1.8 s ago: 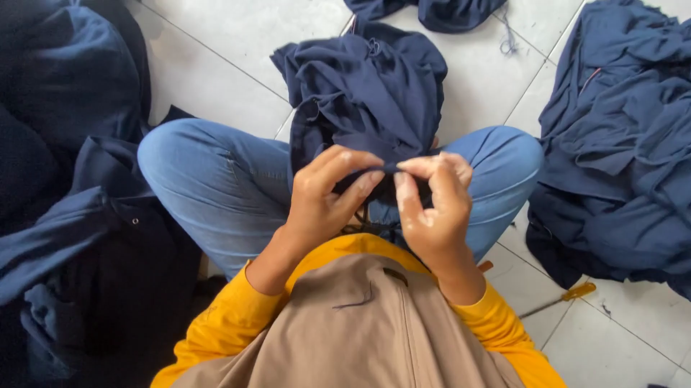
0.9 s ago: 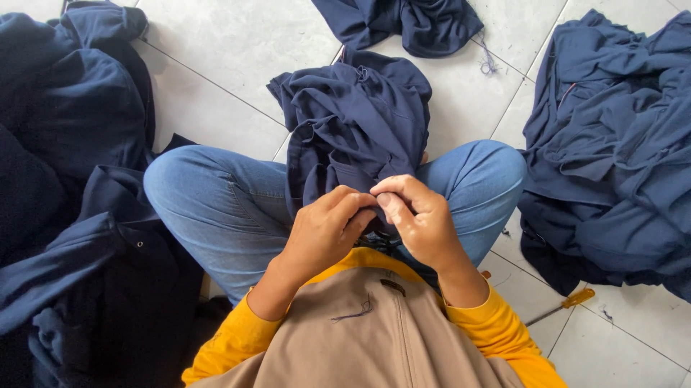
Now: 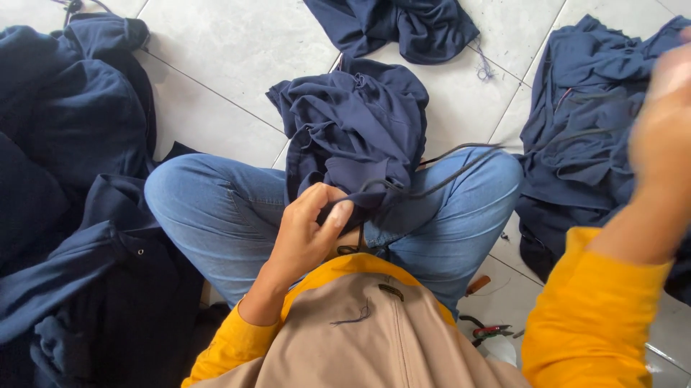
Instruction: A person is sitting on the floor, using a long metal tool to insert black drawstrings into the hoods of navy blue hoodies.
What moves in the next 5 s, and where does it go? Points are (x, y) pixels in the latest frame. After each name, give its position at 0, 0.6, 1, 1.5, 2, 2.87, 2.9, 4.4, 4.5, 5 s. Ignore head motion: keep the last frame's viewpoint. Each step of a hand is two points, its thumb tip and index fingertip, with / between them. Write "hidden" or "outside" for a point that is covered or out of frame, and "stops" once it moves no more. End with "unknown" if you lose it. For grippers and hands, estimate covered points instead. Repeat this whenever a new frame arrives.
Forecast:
navy blue hoodie: (352, 140) (351, 137) (352, 138) (355, 140) (357, 142) (355, 140) (355, 139) (347, 157) stops
black drawstring: (422, 155) (436, 135) (439, 137) (442, 137) (442, 138) (419, 144) (419, 143) (461, 158) stops
left hand: (345, 204)/(347, 202) (351, 209)/(350, 200) (358, 201)/(367, 199) (367, 208)/(370, 198) (331, 182)/(341, 181) (371, 211)/(375, 204) (375, 215)/(378, 207) (393, 203)/(394, 191) (384, 197)/(386, 189) (356, 194)/(358, 190)

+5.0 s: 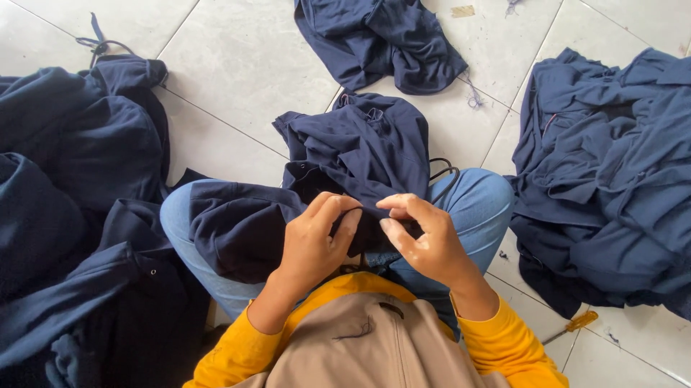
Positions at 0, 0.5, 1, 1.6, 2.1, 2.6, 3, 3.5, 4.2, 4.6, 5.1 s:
black drawstring: (447, 175) (445, 174) (443, 166) (438, 186) stops
left hand: (354, 210)/(356, 207) (360, 220)/(362, 216) (346, 227)/(342, 227) (360, 234)/(357, 227) (357, 228)/(359, 227) (364, 234)/(366, 221) (351, 230)/(349, 230) (379, 242)/(378, 242) (376, 241)/(378, 227) (386, 235)/(383, 222) (384, 237)/(383, 220)
right hand: (388, 215)/(380, 207) (381, 216)/(379, 211) (415, 197)/(408, 203) (377, 231)/(374, 230) (369, 230)/(367, 226) (376, 227)/(378, 226) (399, 218)/(401, 223) (405, 232)/(400, 223) (386, 230)/(386, 224) (405, 226)/(406, 220) (400, 223)/(400, 219)

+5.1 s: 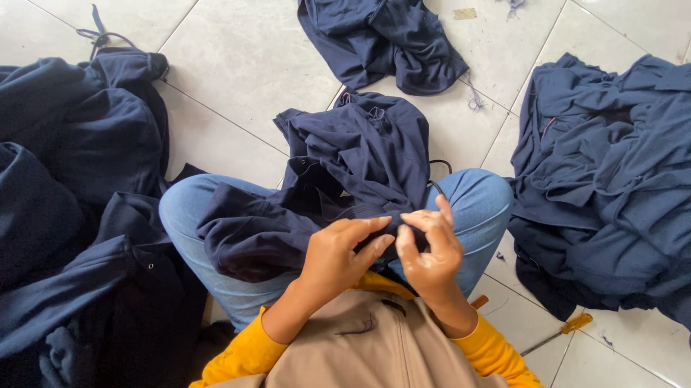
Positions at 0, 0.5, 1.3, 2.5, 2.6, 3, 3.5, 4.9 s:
navy blue hoodie: (344, 178) (345, 179) (354, 179) (353, 183) (354, 183) (357, 184) (361, 182) (370, 188)
black drawstring: (438, 185) (441, 187) (453, 158) (449, 175) (450, 173) (455, 176) hidden (482, 168)
left hand: (385, 235)/(385, 218) (362, 216)/(365, 217) (372, 228)/(372, 225) (368, 227)/(374, 220) (374, 234)/(381, 224) (378, 227)/(379, 216) (301, 189)/(301, 191) (338, 234)/(324, 230)
right hand: (402, 222)/(402, 217) (395, 235)/(391, 223) (385, 228)/(381, 215) (375, 227)/(381, 223) (386, 224)/(391, 222) (392, 228)/(391, 224) (412, 237)/(416, 228) (517, 217)/(517, 213)

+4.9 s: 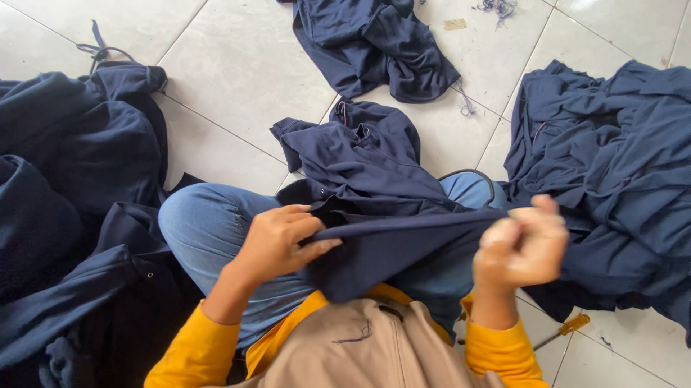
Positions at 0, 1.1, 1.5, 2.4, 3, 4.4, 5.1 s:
navy blue hoodie: (367, 194) (359, 194) (347, 194) (354, 189) (354, 189) (363, 189) (350, 190)
black drawstring: (475, 174) (459, 183) (425, 205) (437, 168) (438, 165) (462, 177) (452, 179)
left hand: (336, 239)/(322, 236) (347, 234)/(348, 230) (225, 206)/(226, 210) (333, 228)/(339, 227) (338, 226)/(340, 221) (342, 233)/(342, 228) (356, 230)/(355, 224)
right hand: (510, 221)/(510, 216) (360, 231)/(359, 231) (398, 244)/(397, 233) (338, 235)/(339, 226) (346, 233)/(347, 223) (361, 230)/(357, 225) (377, 223)/(377, 223)

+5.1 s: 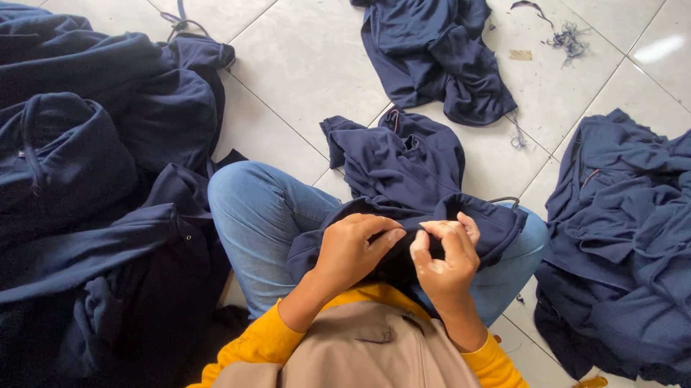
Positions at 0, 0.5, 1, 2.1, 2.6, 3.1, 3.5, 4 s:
navy blue hoodie: (399, 192) (407, 192) (409, 189) (407, 181) (402, 157) stops
black drawstring: (507, 199) (506, 191) (505, 186) (493, 182) (479, 171) (466, 161) stops
left hand: (399, 231)/(398, 226) (401, 241)/(400, 231) (400, 240)/(398, 233) (370, 156)/(369, 158) (398, 170)/(398, 167) (406, 199)/(406, 195) (404, 214)/(404, 198) (400, 207)/(401, 199)
right hand: (419, 230)/(421, 229) (413, 236)/(414, 232) (406, 238)/(409, 235) (425, 223)/(418, 208) (451, 177)/(454, 157) (412, 200)/(409, 198) (420, 202)/(422, 201) (402, 209)/(406, 207)

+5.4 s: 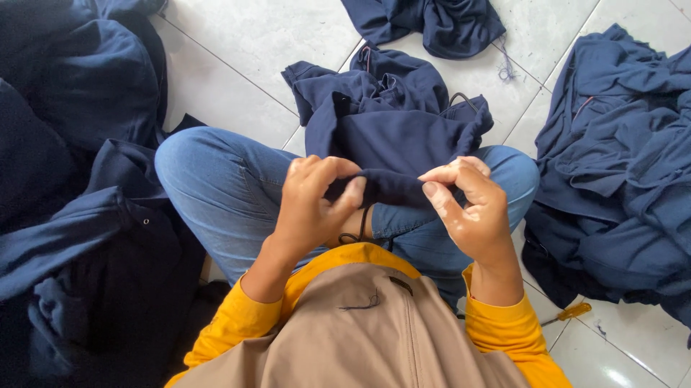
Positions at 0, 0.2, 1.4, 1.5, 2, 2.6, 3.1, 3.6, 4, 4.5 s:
left hand: (362, 184)/(358, 172) (386, 192)/(386, 180) (384, 190)/(381, 183) (382, 192)/(380, 180) (386, 190)/(387, 173) (377, 174)/(385, 162) (390, 188)/(388, 182) (377, 191)/(374, 194) (383, 192)/(383, 189) (381, 178)/(383, 175)
right hand: (423, 184)/(422, 179) (411, 184)/(412, 181) (398, 183)/(396, 180) (404, 179)/(403, 177) (400, 181)/(398, 178) (381, 183)/(385, 171) (408, 181)/(400, 175) (426, 170)/(411, 172) (402, 186)/(395, 180) (392, 182)/(391, 175)

